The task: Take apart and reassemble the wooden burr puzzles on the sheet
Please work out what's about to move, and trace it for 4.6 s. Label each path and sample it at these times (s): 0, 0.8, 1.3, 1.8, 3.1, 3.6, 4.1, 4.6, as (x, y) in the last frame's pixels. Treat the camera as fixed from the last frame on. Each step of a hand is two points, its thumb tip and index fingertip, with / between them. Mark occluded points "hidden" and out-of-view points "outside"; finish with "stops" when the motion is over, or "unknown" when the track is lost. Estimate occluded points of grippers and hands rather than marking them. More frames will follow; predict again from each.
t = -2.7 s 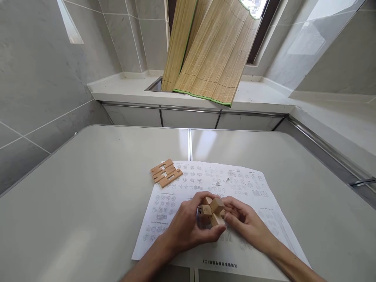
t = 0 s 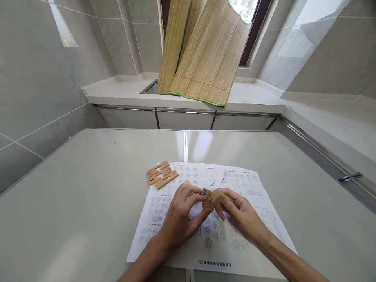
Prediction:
flat wooden piece with closed slot: (167, 179) (167, 179) (167, 179) (167, 179) (167, 179) (174, 178) (203, 190) (218, 192)
flat notched wooden piece: (160, 175) (160, 175) (160, 175) (160, 175) (160, 175) (166, 173) (193, 182) (205, 188)
flat notched wooden piece: (157, 168) (157, 168) (157, 168) (157, 168) (157, 168) (162, 167) (188, 174) (197, 180)
pale notched wooden block: (207, 203) (179, 194) (183, 198) (164, 204) (151, 193) (148, 196) (145, 199) (145, 199)
pale notched wooden block: (216, 197) (203, 187) (195, 193) (177, 197) (158, 189) stops
pale notched wooden block: (209, 195) (190, 191) (189, 195) (170, 200) (154, 191) (152, 192) stops
left hand: (211, 207)/(209, 205) (181, 196)/(176, 204) (195, 207)/(193, 183) (180, 206)/(175, 183) (163, 189)/(152, 174) (169, 182)/(159, 168) (199, 192)/(187, 175) (198, 184)/(194, 181)
right hand: (221, 195)/(212, 198) (206, 194)/(208, 195) (202, 204)/(196, 196) (205, 203)/(198, 196) (207, 205)/(198, 199) (207, 204)/(198, 198) (205, 202)/(205, 180) (208, 202)/(211, 177)

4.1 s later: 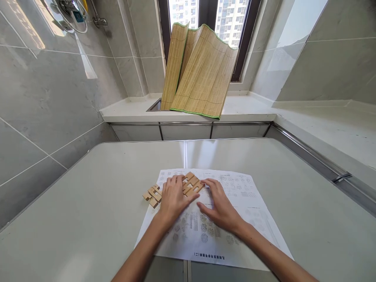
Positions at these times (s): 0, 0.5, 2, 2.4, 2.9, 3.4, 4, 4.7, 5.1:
flat wooden piece with closed slot: (197, 189) (210, 191) (213, 179) (210, 181) (208, 184) (205, 189) (207, 187) (206, 192) (202, 189)
flat notched wooden piece: (191, 184) (201, 189) (205, 185) (203, 186) (206, 187) (209, 189) (208, 189) (208, 193) (205, 188)
flat notched wooden piece: (187, 178) (195, 183) (191, 181) stops
left hand: (196, 193)/(186, 179) (195, 186)/(193, 184) (199, 184)/(193, 199) (200, 184)/(194, 200) (200, 185)/(195, 200) (203, 187)/(198, 202) (203, 189)/(199, 205) (207, 191)/(200, 204) (203, 186)/(197, 200)
right hand: (201, 202)/(200, 182) (205, 203)/(207, 180) (222, 192)/(213, 171) (216, 197)/(213, 174) (213, 202)/(212, 177) (211, 206)/(208, 179) (215, 202)/(209, 178) (215, 210)/(206, 183) (219, 200)/(206, 179)

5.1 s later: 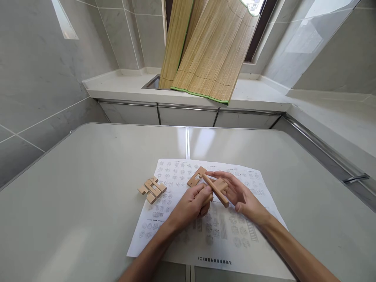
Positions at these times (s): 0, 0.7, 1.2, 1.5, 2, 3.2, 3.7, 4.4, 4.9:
flat wooden piece with closed slot: (216, 190) (182, 162) (189, 165) (189, 166) (203, 175) (209, 181) (208, 182) (209, 182) (237, 160)
flat notched wooden piece: (215, 187) (183, 168) (189, 170) (190, 171) (203, 181) (207, 186) (209, 188) (208, 185) (237, 160)
flat notched wooden piece: (196, 176) (195, 178) (222, 169) (227, 173) (226, 172) (203, 178) (207, 179) (207, 181) (237, 160)
left hand: (213, 185)/(204, 200) (183, 167)/(190, 171) (189, 168)/(196, 173) (190, 169)/(197, 173) (205, 179)/(210, 184) (212, 187)/(208, 205) (214, 194)/(210, 209) (209, 183)/(203, 204) (206, 179)/(204, 200)
right hand: (236, 206)/(215, 175) (189, 188)/(195, 171) (226, 172)/(225, 159) (229, 170)/(225, 167) (229, 169)/(224, 179) (214, 182)/(207, 184) (217, 183)/(211, 185) (215, 187)/(214, 197) (238, 165)/(239, 172)

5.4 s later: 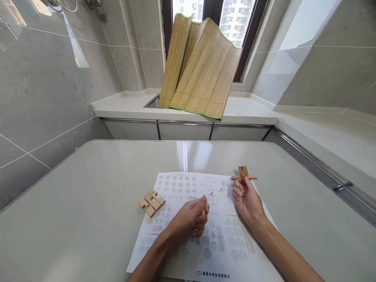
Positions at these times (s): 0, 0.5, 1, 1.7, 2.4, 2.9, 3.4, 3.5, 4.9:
pale notched wooden block: (147, 208) (149, 206) (151, 204) (195, 210) (189, 205) (196, 213) (200, 211) (200, 210) (187, 195)
pale notched wooden block: (157, 197) (159, 204) (161, 198) (206, 206) (203, 204) (197, 211) (199, 205) (200, 204) (187, 192)
pale notched wooden block: (152, 201) (155, 208) (156, 202) (202, 208) (202, 213) hidden hidden hidden (206, 193)
left hand: (207, 195)/(205, 216) (170, 207)/(162, 202) (166, 204)/(156, 190) (206, 226)/(198, 196) (201, 218)/(194, 194) (209, 232)/(200, 203) (207, 228)/(200, 200) (207, 227)/(201, 199) (196, 203)/(186, 186)
right hand: (243, 176)/(243, 181) (217, 187)/(218, 195) (213, 192)/(213, 197) (206, 210)/(211, 209) (208, 207)/(200, 201) (204, 215)/(201, 209) (205, 209)/(204, 204) (205, 208)/(204, 204) (208, 202)/(206, 196)

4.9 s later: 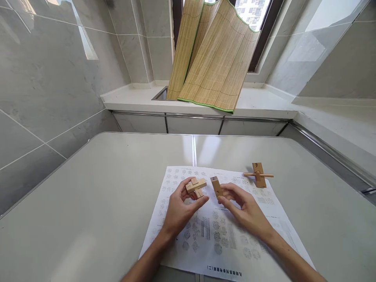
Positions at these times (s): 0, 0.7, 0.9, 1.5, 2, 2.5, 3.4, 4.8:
flat wooden piece with closed slot: (259, 175) (259, 175) (259, 175) (259, 175) (259, 175) (259, 175) (262, 173) (216, 198)
flat notched wooden piece: (259, 175) (259, 175) (259, 175) (259, 175) (259, 175) (259, 175) (260, 171) (216, 198)
flat notched wooden piece: (259, 175) (259, 175) (259, 175) (259, 175) (259, 175) (259, 175) (259, 168) (216, 195)
pale notched wooden block: (197, 189) (208, 199) (209, 201) (211, 201) (224, 179) (242, 172) stops
pale notched wooden block: (196, 186) (203, 194) (204, 195) (210, 202) (224, 179) (242, 172) stops
pale notched wooden block: (217, 187) (209, 193) (208, 195) (214, 204) (224, 179) (242, 172) stops
left hand: (207, 197)/(195, 179) (219, 210)/(209, 187) (220, 212)/(210, 187) (219, 214)/(214, 190) (214, 205)/(204, 180) (209, 197)/(206, 190) (207, 194)/(207, 196) (216, 212)/(208, 185)
right hand: (219, 197)/(217, 191) (215, 206)/(210, 187) (215, 209)/(208, 189) (222, 196)/(218, 204) (232, 179)/(231, 190) (244, 171)/(246, 177) (262, 170)/(265, 181) (215, 206)/(214, 218)

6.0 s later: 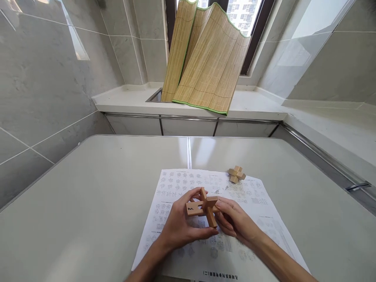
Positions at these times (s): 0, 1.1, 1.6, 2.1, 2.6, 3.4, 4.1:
flat wooden piece with closed slot: (209, 208) (209, 193) (213, 187) (213, 196) (210, 207) (219, 206) (231, 197)
flat notched wooden piece: (201, 207) (203, 194) (211, 185) (208, 193) (206, 205) (206, 205) (201, 195)
flat notched wooden piece: (210, 202) (202, 197) (202, 191) (176, 186) (174, 186) (171, 187) (171, 187)
left hand: (217, 233)/(206, 190) (208, 207)/(205, 196) (197, 193)/(195, 195) (177, 185)/(175, 188) (187, 190)/(189, 190) (199, 194)/(199, 203) (193, 189)/(195, 195)
right hand: (215, 199)/(214, 214) (214, 198)/(217, 214) (219, 190)/(218, 201) (219, 195)/(214, 208) (219, 202)/(220, 217) (220, 200)/(210, 192) (225, 193)/(222, 185)

